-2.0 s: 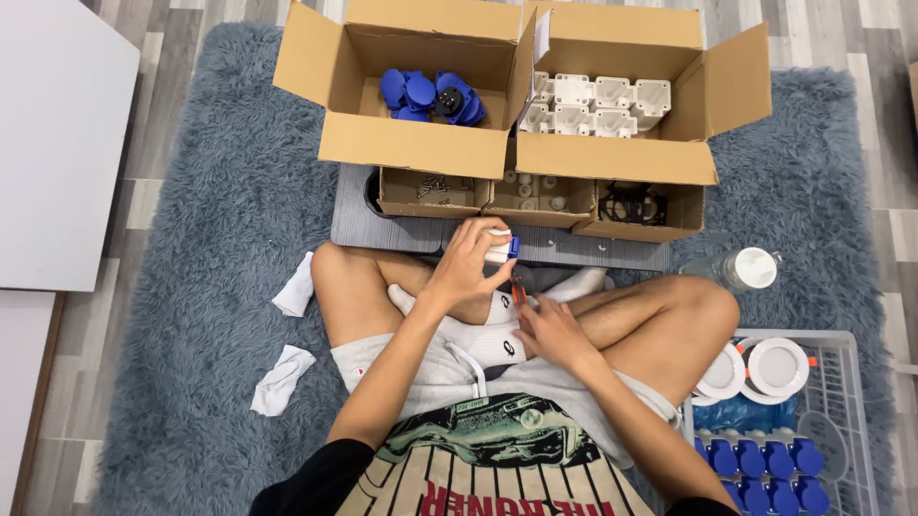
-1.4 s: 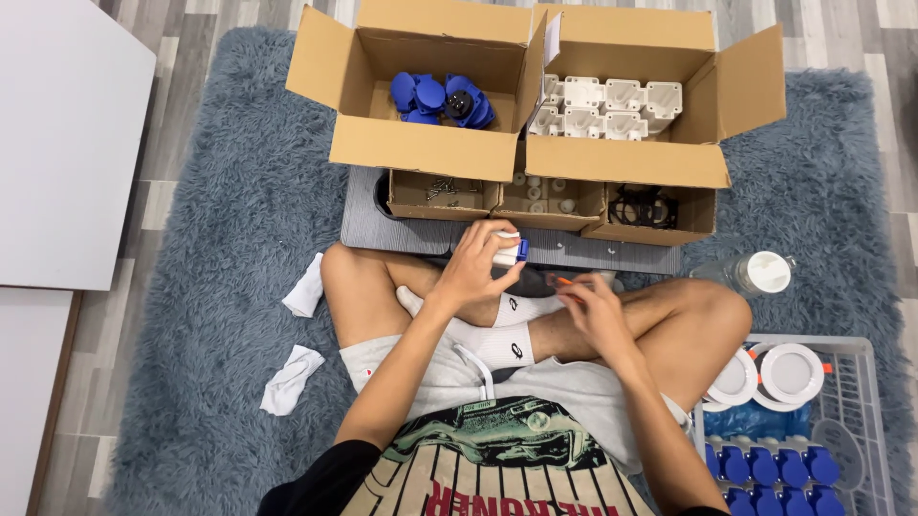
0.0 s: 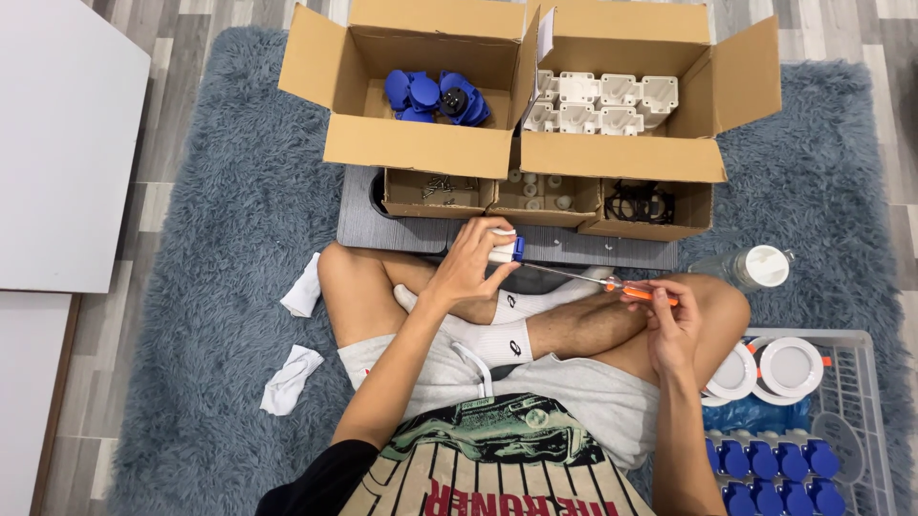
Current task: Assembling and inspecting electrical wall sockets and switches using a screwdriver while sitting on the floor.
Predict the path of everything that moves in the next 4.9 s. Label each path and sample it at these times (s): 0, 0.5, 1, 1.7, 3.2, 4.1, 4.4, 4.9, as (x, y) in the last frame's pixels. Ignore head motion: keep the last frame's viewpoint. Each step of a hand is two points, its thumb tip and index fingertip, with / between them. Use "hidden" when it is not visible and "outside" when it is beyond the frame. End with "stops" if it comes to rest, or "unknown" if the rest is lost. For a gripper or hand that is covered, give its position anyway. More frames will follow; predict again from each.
left hand: (517, 264)/(513, 240) (517, 265)/(511, 242) (518, 264)/(511, 241) (518, 263)/(512, 241) (510, 267)/(511, 243) (521, 265)/(521, 246) (519, 259)/(521, 253) (458, 193)/(452, 189)
right hand: (662, 291)/(655, 282) (662, 288)/(655, 279) (663, 287)/(655, 278) (655, 280)/(641, 279) (634, 273)/(621, 280) (637, 281)/(634, 275) (642, 279)/(637, 274) (646, 279)/(640, 274)

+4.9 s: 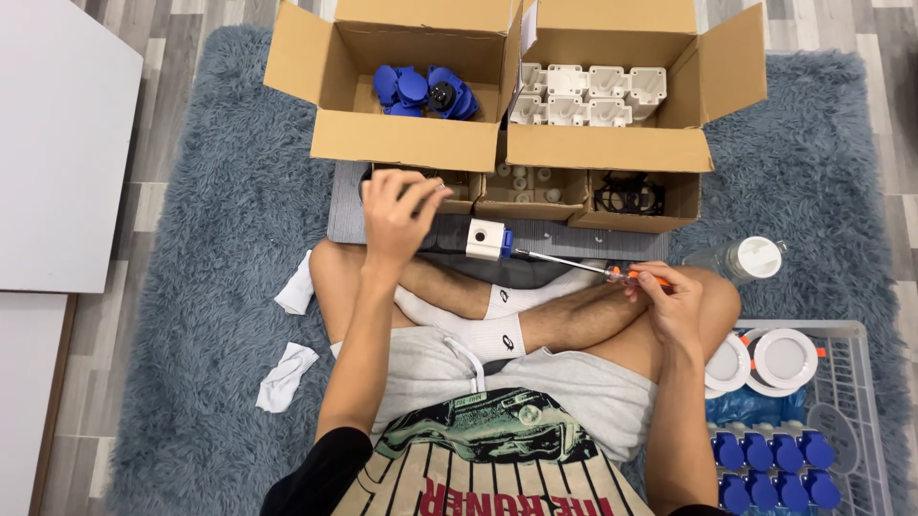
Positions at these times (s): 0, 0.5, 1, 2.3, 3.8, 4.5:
left hand: (447, 188)/(441, 184) (502, 257)/(500, 215) (499, 260)/(507, 229) (502, 256)/(504, 248) stops
right hand: (640, 271)/(634, 266) (642, 277)/(642, 260) (650, 267)/(642, 259) (634, 265)/(624, 257) (617, 277)/(623, 259) (614, 280)/(617, 262)

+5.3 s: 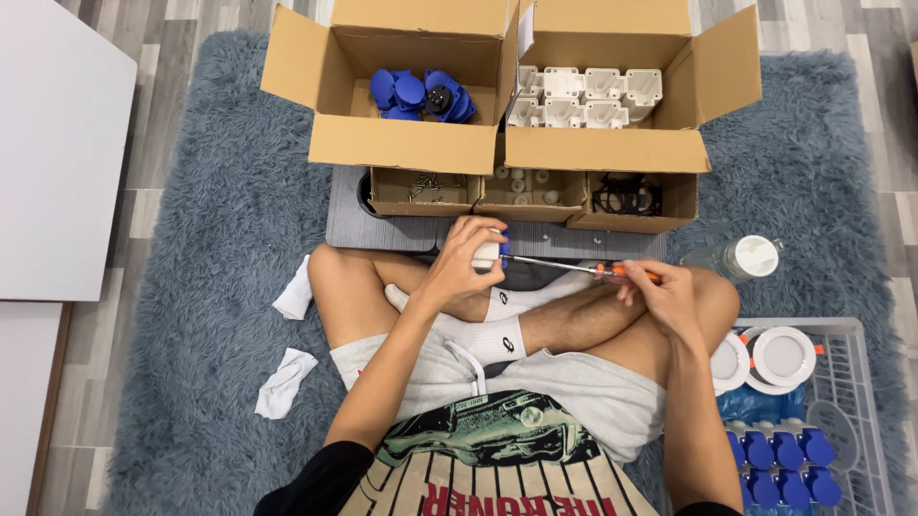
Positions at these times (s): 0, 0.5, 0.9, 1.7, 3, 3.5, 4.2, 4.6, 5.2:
left hand: (500, 265)/(506, 242) (500, 264)/(510, 236) (500, 263)/(509, 237) (500, 263)/(509, 236) (500, 262)/(509, 236) (503, 259)/(509, 236) (497, 244)/(505, 241) (441, 197)/(440, 193) (501, 260)/(497, 217)
right hand: (628, 263)/(618, 265) (620, 265)/(607, 263) (620, 278)/(623, 260) (625, 264)/(620, 261) (621, 275)/(625, 260) (631, 266)/(625, 258) (643, 263)/(635, 258) (640, 264)/(632, 257) (645, 260)/(636, 250)

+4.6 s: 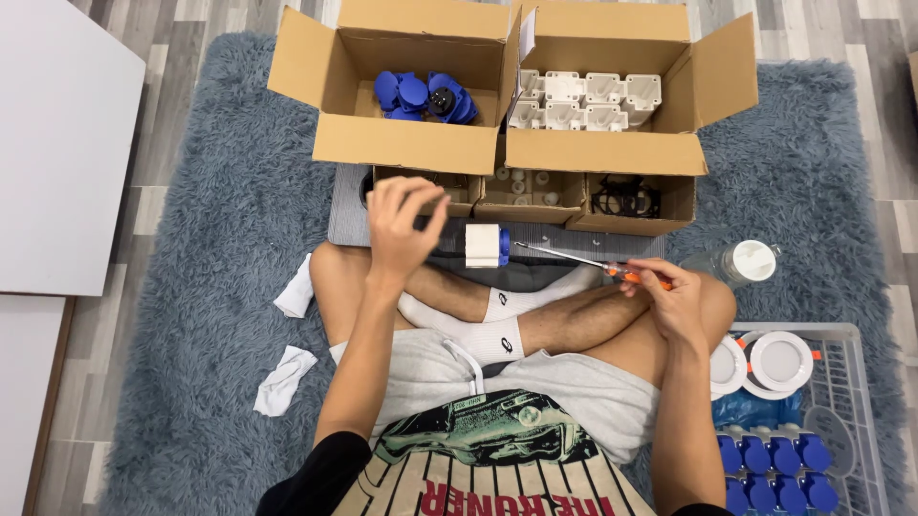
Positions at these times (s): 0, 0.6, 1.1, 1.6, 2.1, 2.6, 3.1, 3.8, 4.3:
left hand: (444, 197)/(443, 193) (502, 261)/(499, 219) (502, 265)/(507, 245) stops
right hand: (640, 269)/(632, 261) (645, 265)/(636, 255) (646, 266)/(637, 258) (642, 268)/(632, 262) (629, 271)/(621, 264) (632, 261)/(612, 264) (623, 266)/(609, 264) stops

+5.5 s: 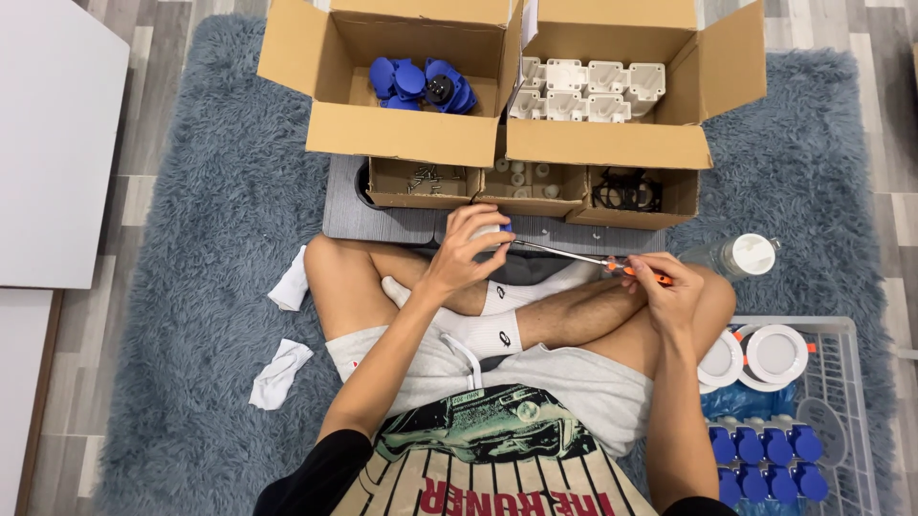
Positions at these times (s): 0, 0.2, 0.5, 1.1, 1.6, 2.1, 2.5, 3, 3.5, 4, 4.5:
left hand: (507, 243)/(512, 238) (507, 238)/(514, 236) (485, 220)/(490, 218) (467, 212)/(467, 206) (503, 248)/(498, 206) (497, 252)/(505, 236) (503, 248)/(502, 239) (502, 248)/(502, 239) (502, 248)/(507, 240) (497, 248)/(508, 240) (494, 251)/(507, 240)
right hand: (634, 260)/(632, 256) (637, 260)/(633, 256) (640, 259)/(636, 255) (643, 259)/(633, 254) (636, 263)/(635, 248) (645, 264)/(637, 256) (642, 265)/(635, 258) (639, 265)/(634, 257) (624, 260)/(608, 263) (596, 277)/(606, 251) (603, 272)/(608, 254)

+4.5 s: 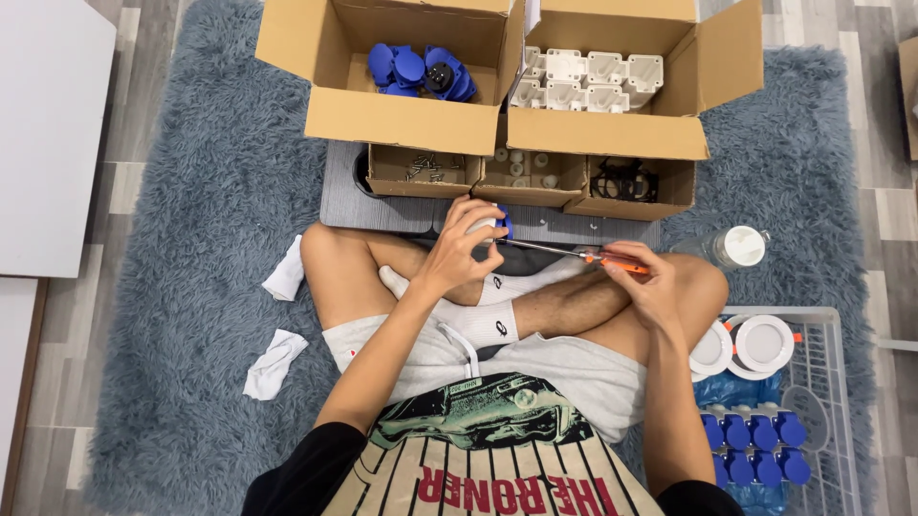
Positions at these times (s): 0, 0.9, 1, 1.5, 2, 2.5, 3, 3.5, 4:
orange-handled screwdriver: (579, 255) (589, 256) (589, 256) (591, 262) (536, 264) (516, 280) stops
left hand: (495, 244)/(508, 233) (502, 241)/(505, 231) (503, 238)/(506, 228) (486, 229)/(490, 227) (426, 176)/(427, 176) (476, 217)/(477, 209) (486, 248)/(508, 227) (497, 256)/(509, 222) (501, 258)/(510, 233)
right hand: (602, 267)/(608, 248) (623, 264)/(625, 256) (624, 265)/(625, 257) (621, 271)/(623, 263) (552, 275)/(543, 265) (515, 300)/(510, 286) (508, 309)/(505, 295) (511, 316)/(511, 306) (517, 322)/(517, 314)

